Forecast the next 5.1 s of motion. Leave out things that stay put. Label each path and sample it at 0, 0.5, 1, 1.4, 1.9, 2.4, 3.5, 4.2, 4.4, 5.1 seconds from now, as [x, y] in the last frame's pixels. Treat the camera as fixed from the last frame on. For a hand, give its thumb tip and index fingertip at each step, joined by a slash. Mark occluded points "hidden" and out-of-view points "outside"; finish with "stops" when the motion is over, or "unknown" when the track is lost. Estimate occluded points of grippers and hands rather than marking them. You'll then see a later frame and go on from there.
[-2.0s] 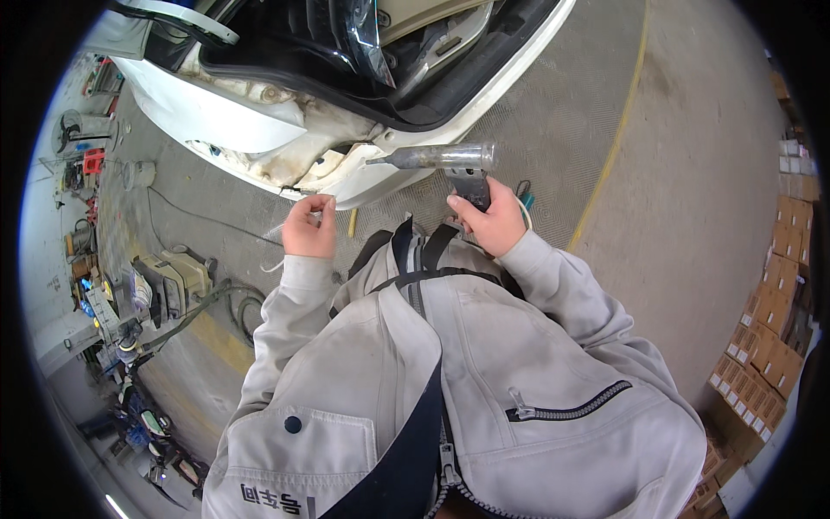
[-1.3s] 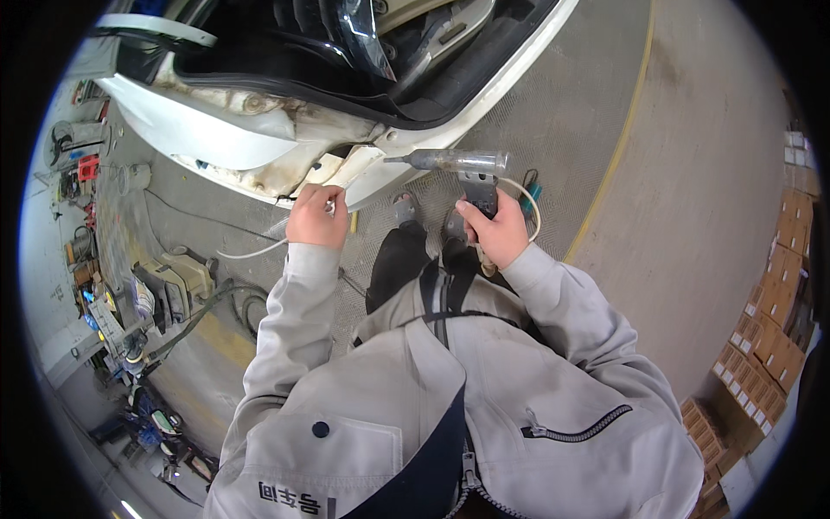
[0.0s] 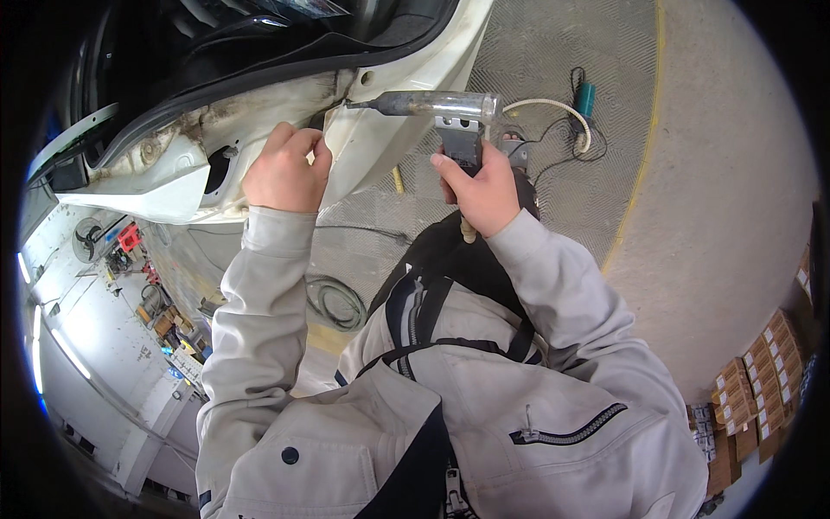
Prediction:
pistol-grip electric soldering iron: [449, 109] [460, 122] [444, 114] [452, 120] [472, 149] [474, 158] [478, 149] [478, 150] [476, 149] [489, 138]
white plastic welding rod: [329, 121] [325, 123] [328, 120] [328, 119] [231, 267] [245, 294] [247, 288] [249, 292] [235, 268] [186, 166]
left hand: [319, 141]/[317, 141] [317, 138]/[316, 138] [318, 135]/[317, 137] [316, 134]/[314, 134] [303, 204]/[301, 197] [303, 224]/[299, 217] stops
right hand: [435, 159]/[442, 155] [443, 171]/[450, 166] [429, 165]/[434, 151] [433, 168]/[439, 163] [462, 207]/[466, 199] [469, 233]/[477, 222] [470, 232]/[480, 221] [468, 229]/[479, 222] [469, 231]/[478, 220] [475, 205]/[480, 202]

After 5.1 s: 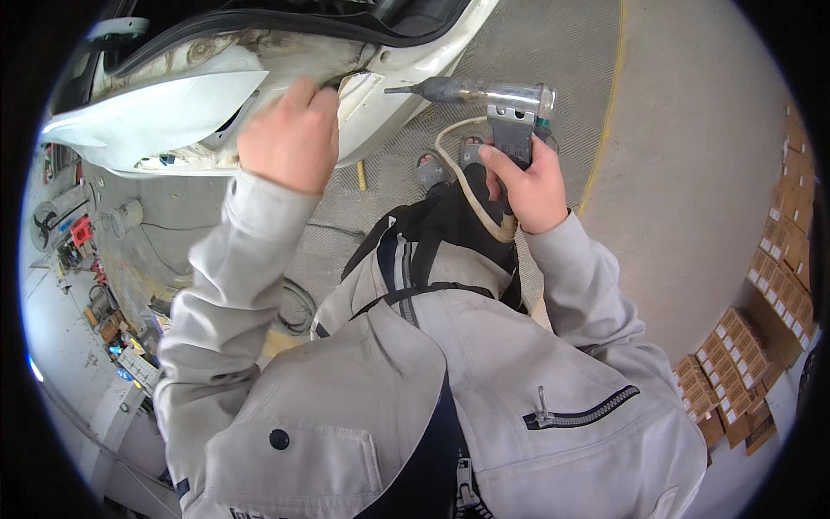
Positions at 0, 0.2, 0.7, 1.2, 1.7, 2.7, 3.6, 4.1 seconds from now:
pistol-grip electric soldering iron: [499, 101] [494, 109] [485, 118] [462, 105] [452, 103] stops
white plastic welding rod: [225, 80] [225, 48] [241, 27] [246, 25] [249, 25] stops
left hand: [329, 108]/[323, 111] [333, 61]/[329, 60] [333, 53]/[335, 50] [335, 58]/[334, 56] [335, 59]/[337, 56] [340, 58]/[338, 56] stops
right hand: [484, 150]/[486, 151] [476, 155]/[478, 155] [464, 152]/[462, 155] [444, 143]/[443, 141] [436, 142]/[435, 140] [430, 136]/[430, 141] stops

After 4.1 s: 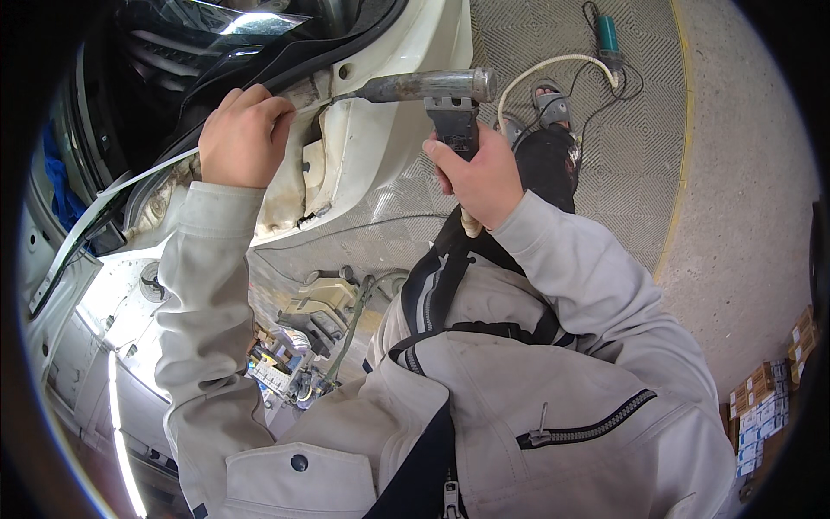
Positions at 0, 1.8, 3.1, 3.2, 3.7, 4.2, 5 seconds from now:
pistol-grip electric soldering iron: [437, 90] [437, 87] [440, 89] [441, 90] [449, 88] [468, 86] [513, 33]

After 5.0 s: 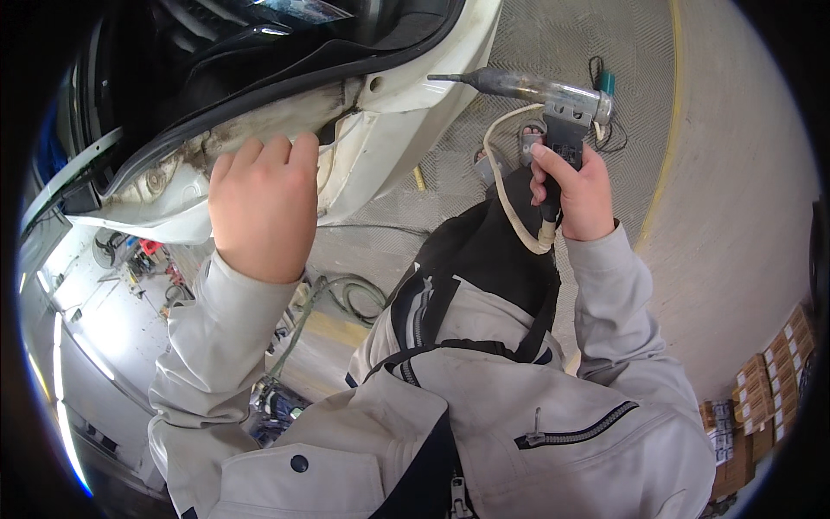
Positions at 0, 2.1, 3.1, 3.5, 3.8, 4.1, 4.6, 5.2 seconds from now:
pistol-grip electric soldering iron: [551, 100] [446, 50] [437, 51] [440, 50] [446, 62] [440, 56] [444, 61] [457, 69]
white plastic welding rod: hidden [238, 296] [245, 362] [371, 363] [407, 363] [421, 357] [431, 352] [435, 348]
left hand: [301, 172]/[303, 155] [312, 219]/[320, 205] [310, 291]/[312, 265] [371, 371]/[367, 362] [408, 375]/[402, 369] [422, 369]/[417, 363] [430, 365]/[426, 359] [433, 359]/[430, 354]
right hand: [535, 150]/[536, 151] [466, 93]/[476, 99] [460, 89]/[474, 95] [461, 86]/[476, 92] [469, 96]/[482, 103] [463, 91]/[476, 98] [462, 101]/[474, 105] [487, 98]/[492, 109]

